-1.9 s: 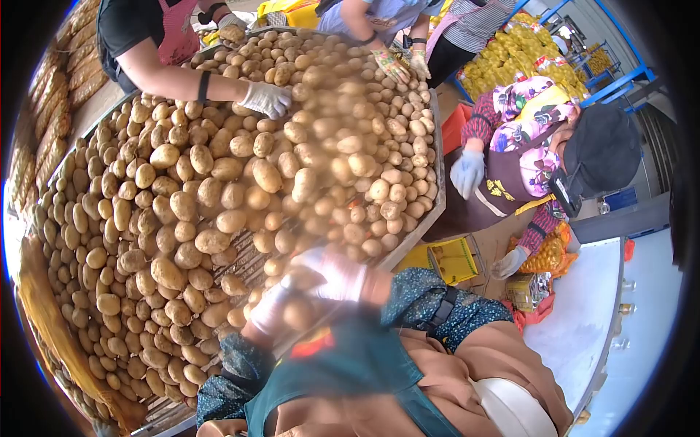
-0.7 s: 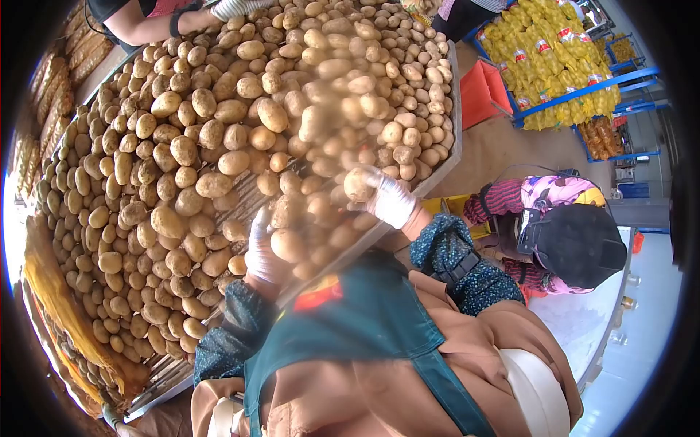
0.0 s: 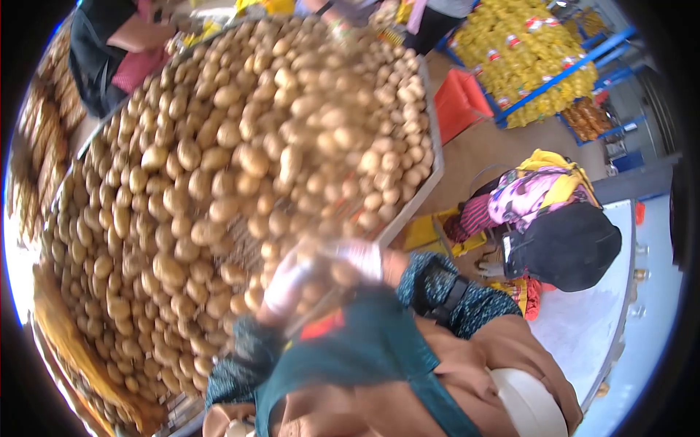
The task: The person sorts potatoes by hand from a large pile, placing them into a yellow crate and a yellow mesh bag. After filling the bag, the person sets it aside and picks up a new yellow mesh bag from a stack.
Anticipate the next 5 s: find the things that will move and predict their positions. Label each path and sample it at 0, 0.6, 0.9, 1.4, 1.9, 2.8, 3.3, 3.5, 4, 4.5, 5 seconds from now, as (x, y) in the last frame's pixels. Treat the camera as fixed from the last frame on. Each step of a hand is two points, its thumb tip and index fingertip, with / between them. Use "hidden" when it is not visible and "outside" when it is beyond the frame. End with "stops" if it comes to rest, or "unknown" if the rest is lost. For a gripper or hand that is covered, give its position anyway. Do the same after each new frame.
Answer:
pair of rough brown potatoes: (343, 272) (388, 131) (408, 90) (413, 39) (415, 33) hidden hidden hidden hidden hidden hidden
smooth oval potato: (312, 292) hidden hidden hidden hidden (294, 233) (290, 251) (287, 253) (280, 253) hidden hidden
round blemished potato: hidden hidden hidden hidden hidden hidden hidden hidden (332, 217) (345, 233) (365, 227)
left hand: (312, 260)/(320, 244) (292, 246)/(298, 228) (274, 242)/(284, 222) (276, 181)/(273, 183) (274, 181)/(266, 187) (271, 218)/(295, 218) (271, 229)/(286, 230) (264, 231)/(281, 231) (271, 246)/(277, 234) (206, 287)/(186, 281) (215, 265)/(186, 263)
right hand: (321, 247)/(309, 254) (396, 123)/(383, 121) (417, 79)/(405, 82) (418, 32)/(414, 36) (433, 24)/(428, 35) (399, 141)/(405, 127) (354, 197)/(347, 175) (374, 195)/(372, 172) (328, 229)/(322, 202) (338, 227)/(334, 215) (363, 217)/(358, 209)

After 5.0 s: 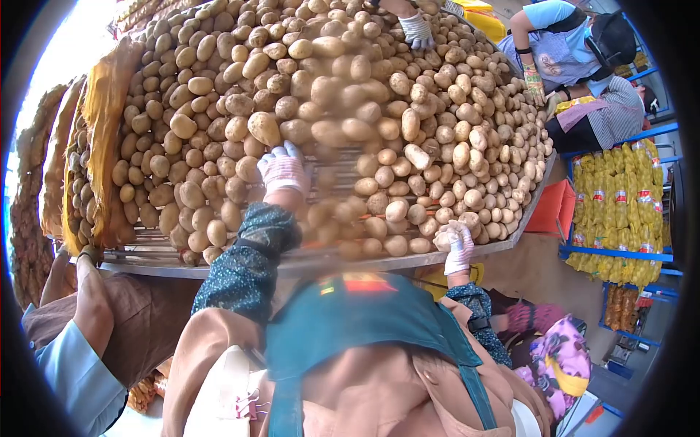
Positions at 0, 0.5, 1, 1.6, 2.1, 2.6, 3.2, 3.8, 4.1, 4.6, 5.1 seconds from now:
yellow mesh bag: hidden hidden hidden hidden hidden hidden hidden (457, 361) (453, 362) (458, 367) (480, 402)
left hand: (310, 166)/(286, 143) (317, 158)/(317, 157) (306, 216)/(303, 190) (330, 173)/(332, 144) (356, 183)/(362, 163) (414, 183)/(412, 156) (447, 285)/(453, 278) (442, 293)/(445, 283) (448, 303)/(447, 292) (461, 306)/(460, 297) (471, 293)/(471, 286)
right hand: (452, 229)/(451, 221) (451, 230)/(450, 223) (457, 223)/(454, 219) (456, 227)/(447, 219) (438, 236)/(436, 228) (444, 295)/(442, 292) (434, 335)/(430, 333) (446, 344)/(442, 347) (438, 343)/(437, 343) (442, 363)/(442, 363) (478, 417)/(479, 416)

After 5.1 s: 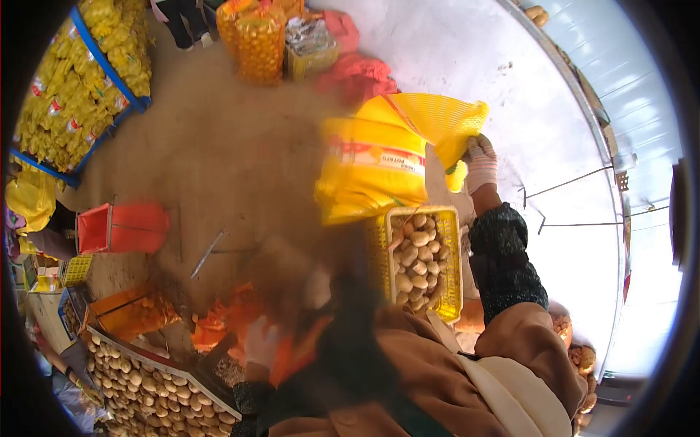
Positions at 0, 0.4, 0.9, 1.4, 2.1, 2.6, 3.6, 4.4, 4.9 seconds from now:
yellow mesh bag: (432, 126) (309, 227) (233, 366) (211, 355) (202, 387) (207, 380) (190, 337) (199, 337) (229, 330)
left hand: (273, 329)/(263, 320) (282, 348)/(274, 327) (231, 381)/(234, 369) (226, 358)/(219, 342) (233, 389)/(232, 374) (253, 387)/(231, 369) (232, 371)/(230, 362) (222, 359)/(208, 344) (219, 347)/(210, 336)
right hand: (471, 139)/(467, 133) (279, 292)/(261, 285) (205, 378)/(192, 359) (240, 386)/(231, 376) (259, 390)/(251, 379) (259, 397)/(248, 382) (243, 353)/(235, 344) (220, 323)/(209, 308) (234, 330)/(224, 310)

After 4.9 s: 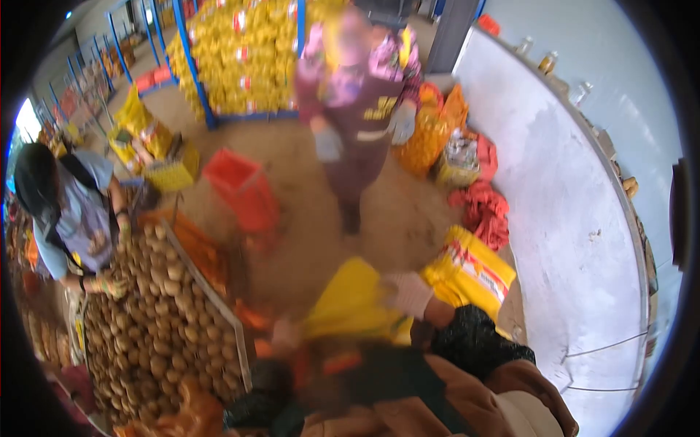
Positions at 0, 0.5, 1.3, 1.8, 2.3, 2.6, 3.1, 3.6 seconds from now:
yellow mesh bag: (354, 306) (355, 315) (342, 331) (338, 311) (339, 284) (338, 281) (336, 277) (340, 298)
left hand: (305, 323)/(301, 312) (348, 341)/(353, 321) (322, 317)/(319, 300) (308, 305)/(308, 301) (305, 280)/(306, 275) (304, 278)/(303, 269) (303, 272)/(303, 264) (311, 309)/(307, 309)
right hand: (378, 299)/(377, 285) (373, 348)/(365, 334) (358, 316)/(356, 294) (363, 287)/(360, 284) (368, 264)/(365, 260) (366, 266)/(361, 259) (363, 261)/(360, 258) (375, 307)/(375, 291)

